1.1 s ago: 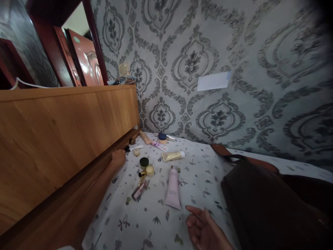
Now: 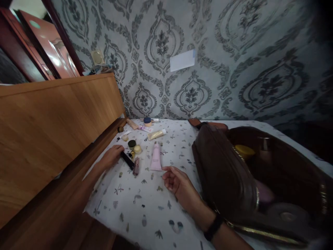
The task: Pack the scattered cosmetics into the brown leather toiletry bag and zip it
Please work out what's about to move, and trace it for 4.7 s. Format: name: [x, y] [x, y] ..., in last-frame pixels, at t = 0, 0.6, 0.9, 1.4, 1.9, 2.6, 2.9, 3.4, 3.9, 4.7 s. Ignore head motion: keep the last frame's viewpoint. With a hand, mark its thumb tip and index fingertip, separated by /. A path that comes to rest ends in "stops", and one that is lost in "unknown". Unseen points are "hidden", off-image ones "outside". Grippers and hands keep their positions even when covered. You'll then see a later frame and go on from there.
black tube with silver cap: [127, 160] [140, 163] [151, 165] [155, 163] [156, 154] [274, 156] [288, 158] [281, 153] [288, 159] [274, 159]
left hand: [120, 155]/[125, 154] [128, 156]/[128, 154] [139, 157]/[139, 155] [144, 151]/[143, 153] [144, 140]/[143, 142] [246, 123]/[240, 132] [267, 127]/[259, 136] [273, 129]/[266, 138] [282, 142]/[272, 148] [273, 143]/[269, 146]
right hand: [170, 166]/[164, 169] [167, 169]/[161, 170] [168, 170]/[164, 174] [177, 168]/[167, 173] [179, 159]/[167, 170] [178, 160]/[165, 171] [177, 161]/[165, 171] stops

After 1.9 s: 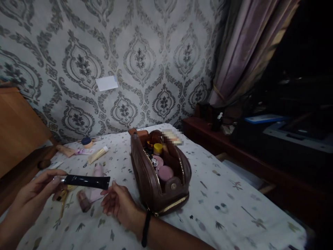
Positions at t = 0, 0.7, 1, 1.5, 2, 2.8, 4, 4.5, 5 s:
black tube with silver cap: [85, 181] [150, 151] [162, 148] [162, 145] [168, 147] [165, 149] [166, 146] stops
left hand: [61, 172]/[65, 174] [133, 133]/[134, 140] [149, 132]/[149, 138] [155, 132]/[154, 138] [162, 138]/[161, 143] [161, 139]/[161, 141] [138, 135]/[140, 136] [106, 173]/[106, 171] [107, 165]/[109, 162]

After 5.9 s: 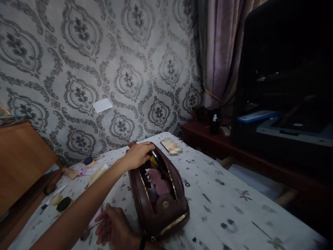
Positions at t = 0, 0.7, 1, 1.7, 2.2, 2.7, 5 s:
left hand: [149, 156]/[156, 154] [153, 153]/[156, 155] [150, 152]/[156, 153] [134, 150]/[137, 150] [103, 187]/[105, 185] [93, 192]/[97, 192] [59, 220]/[60, 218]

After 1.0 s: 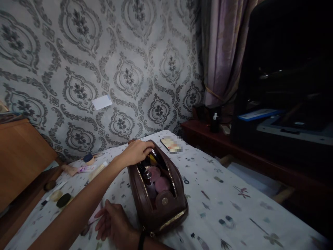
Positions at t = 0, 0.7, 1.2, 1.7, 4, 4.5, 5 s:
slim gold cosmetic tube: [64, 219] [64, 219] [64, 219] [64, 219] hidden hidden [62, 203]
left hand: [150, 149]/[156, 151] [134, 148]/[137, 148] [103, 183]/[105, 182] [93, 189]/[97, 189] [59, 215]/[60, 214] [55, 219]/[58, 218] [66, 197]/[65, 200]

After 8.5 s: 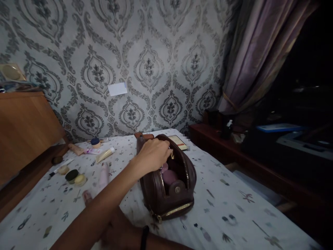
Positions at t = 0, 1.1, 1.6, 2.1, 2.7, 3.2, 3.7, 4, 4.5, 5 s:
left hand: [170, 149]/[167, 153] [177, 157]/[177, 157] [176, 160]/[177, 160] [145, 151]/[151, 151] [106, 188]/[109, 175] [93, 180]/[97, 177] [102, 185]/[101, 179] [104, 184]/[99, 180] [105, 182]/[99, 181] [105, 181]/[100, 180]
right hand: [90, 226]/[84, 221] [86, 227]/[86, 206] unknown

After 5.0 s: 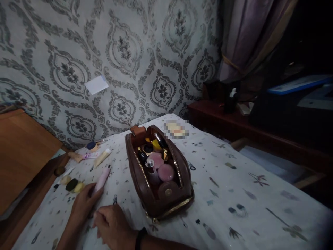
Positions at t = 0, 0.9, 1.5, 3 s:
pink squeeze tube: [101, 181] [95, 186] stops
left hand: [101, 187]/[98, 185] [85, 188]/[89, 185] [69, 194]/[69, 181] [92, 147]/[90, 143]
right hand: [96, 216]/[95, 230] [85, 213]/[92, 227] [83, 214]/[93, 228] [94, 207]/[98, 223]

